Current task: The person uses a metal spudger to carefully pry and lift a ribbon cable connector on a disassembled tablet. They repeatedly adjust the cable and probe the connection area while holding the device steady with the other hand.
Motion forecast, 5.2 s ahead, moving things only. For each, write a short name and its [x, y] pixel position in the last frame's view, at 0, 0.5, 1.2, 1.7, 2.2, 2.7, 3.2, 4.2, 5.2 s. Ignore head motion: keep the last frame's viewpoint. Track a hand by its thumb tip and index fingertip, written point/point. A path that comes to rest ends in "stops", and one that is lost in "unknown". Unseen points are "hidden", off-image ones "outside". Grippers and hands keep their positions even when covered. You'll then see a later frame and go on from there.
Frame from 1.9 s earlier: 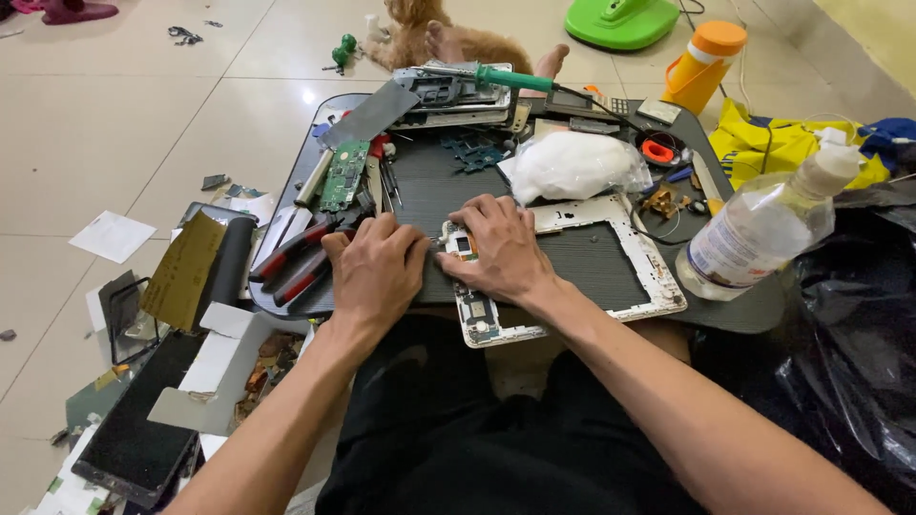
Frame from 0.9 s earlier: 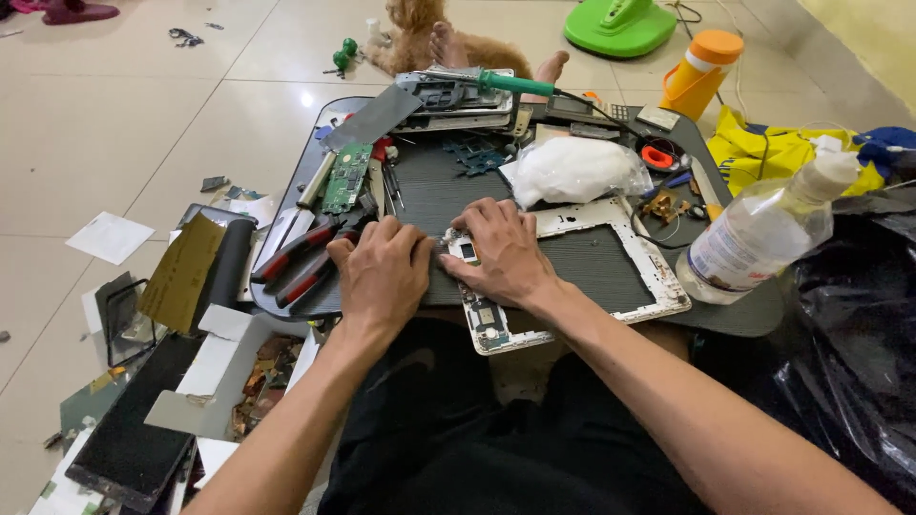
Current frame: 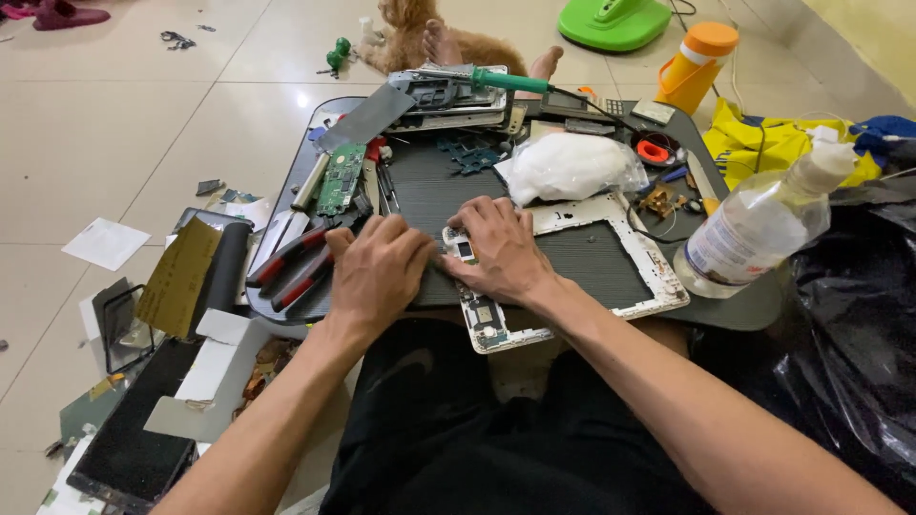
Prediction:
thin metal spudger: [437, 245] [432, 237] [436, 250] [423, 224] [432, 235] stops
left hand: [436, 244]/[420, 248] [432, 236]/[418, 239] [436, 244]/[420, 245] [419, 225]/[413, 228] [423, 235]/[423, 240] [421, 233]/[420, 241] [423, 237]/[422, 245] [425, 240]/[424, 247] [426, 230]/[420, 241]
right hand: [443, 257]/[455, 225] [443, 255]/[452, 225] [444, 257]/[453, 225] [457, 245]/[461, 215] [450, 245]/[464, 219] [453, 247]/[463, 222] stops

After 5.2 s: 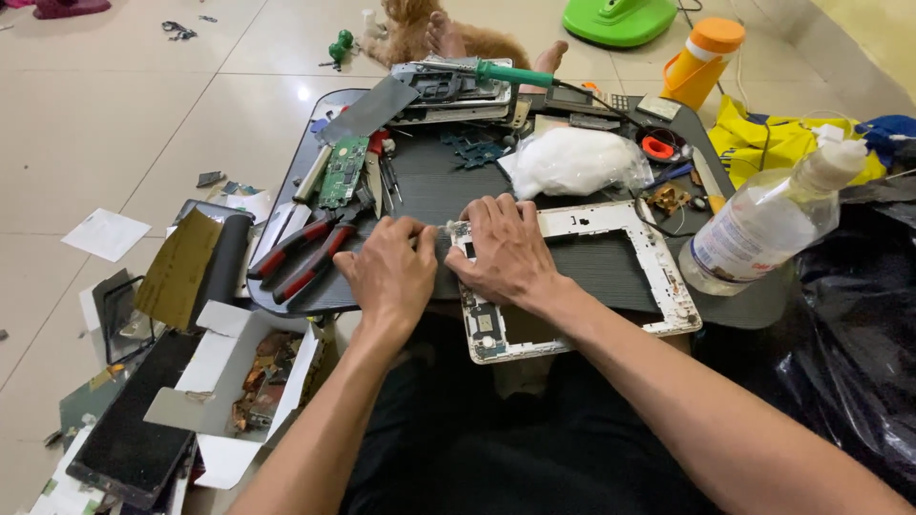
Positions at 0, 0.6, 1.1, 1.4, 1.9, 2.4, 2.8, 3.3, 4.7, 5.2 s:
thin metal spudger: [437, 229] [438, 227] [437, 231] [440, 224] [441, 221] [442, 228] [438, 220] [442, 231] [452, 218] [447, 216]
left hand: [431, 225]/[425, 236] [428, 219]/[420, 237] [431, 232]/[423, 246] [435, 221]/[428, 237] [437, 219]/[435, 226] [438, 229]/[434, 234] [433, 221]/[429, 226] [440, 233]/[433, 239] [448, 218]/[442, 222] [442, 215]/[436, 215]
right hand: [454, 248]/[468, 223] [455, 247]/[469, 223] [453, 250]/[468, 224] [451, 248]/[466, 221] [453, 245]/[467, 220] [454, 245]/[469, 220] [452, 248]/[469, 223] [453, 247]/[470, 222] [455, 249]/[465, 184] [456, 246]/[462, 179]

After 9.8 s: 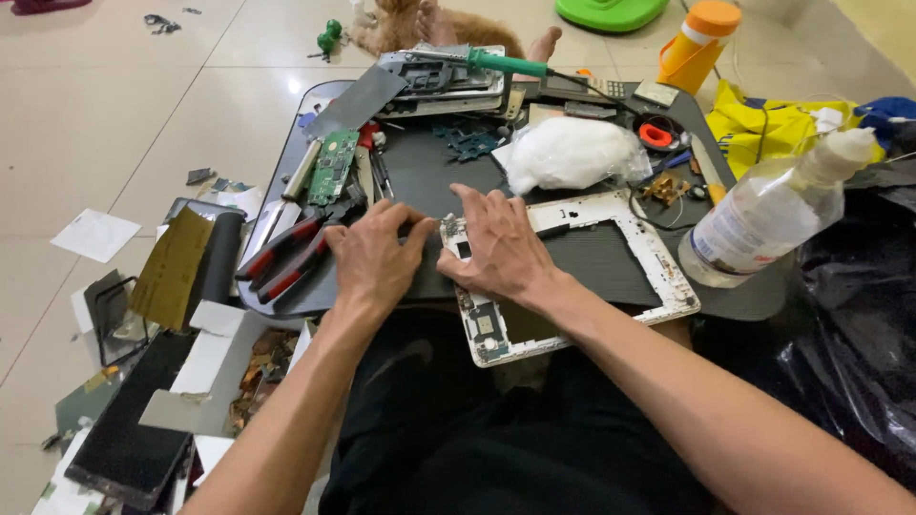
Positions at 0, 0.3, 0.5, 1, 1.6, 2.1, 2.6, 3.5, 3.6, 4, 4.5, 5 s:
left hand: [432, 220]/[423, 223] [425, 219]/[419, 222] [429, 218]/[425, 225] [431, 223]/[426, 228] [430, 227]/[426, 232] [429, 225]/[426, 232] [430, 230]/[422, 239] [429, 230]/[424, 236] [426, 237]/[421, 242] [421, 237]/[419, 242] [426, 231]/[424, 236] [432, 233]/[429, 238]
right hand: [443, 251]/[455, 185] [443, 248]/[455, 180] [442, 246]/[454, 183] [443, 248]/[455, 186] [443, 248]/[455, 188] [444, 249]/[454, 188] [444, 248]/[456, 189] [443, 247]/[453, 187] [442, 248]/[454, 189] [442, 247]/[454, 187] [441, 245]/[453, 183] [445, 234]/[449, 205]

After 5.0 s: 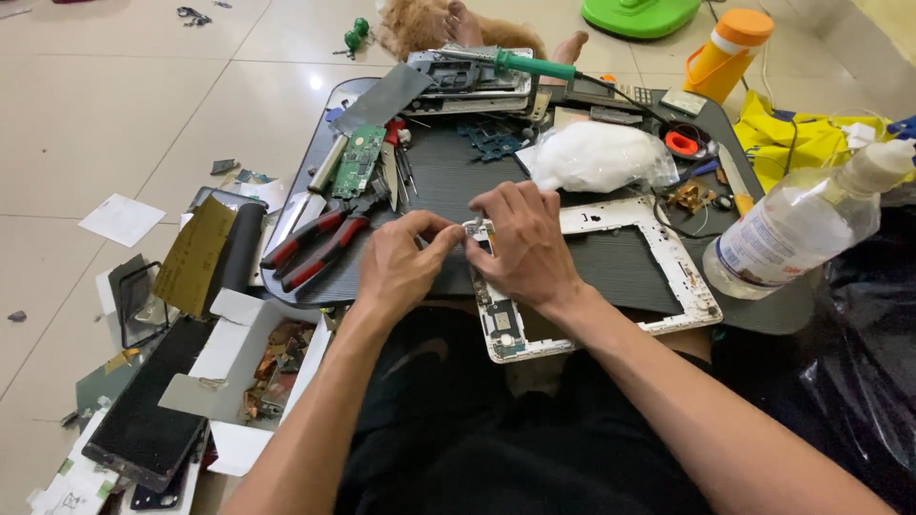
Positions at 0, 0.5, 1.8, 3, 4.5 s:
left hand: [454, 232]/[450, 237] [456, 223]/[450, 231] [453, 224]/[447, 238] [449, 236]/[433, 250] [448, 239]/[430, 250]
right hand: [467, 234]/[471, 204] [469, 220]/[476, 213] [462, 221]/[480, 214] [453, 243]/[488, 220] [455, 242]/[485, 220]

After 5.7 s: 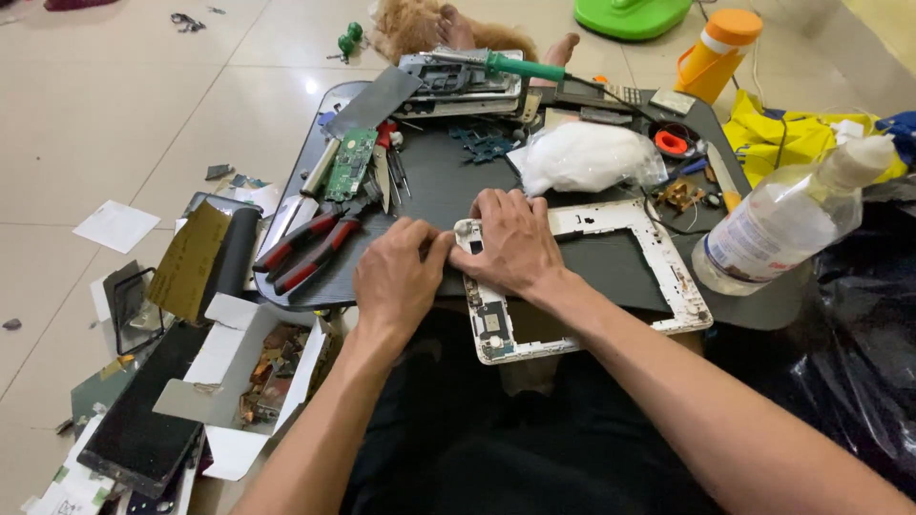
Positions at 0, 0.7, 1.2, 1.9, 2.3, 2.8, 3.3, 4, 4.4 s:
left hand: [451, 239]/[436, 251] [441, 239]/[427, 249] [441, 240]/[429, 250] [455, 226]/[440, 233] [448, 230]/[435, 228] [445, 234]/[433, 237] [448, 235]/[436, 242] [443, 234]/[436, 240] [449, 240]/[440, 247]
right hand: [451, 241]/[478, 220] [449, 240]/[474, 220] [450, 245]/[476, 219] [432, 253]/[474, 214] [451, 257]/[485, 210] [465, 251]/[487, 222] [472, 254]/[487, 231] stops

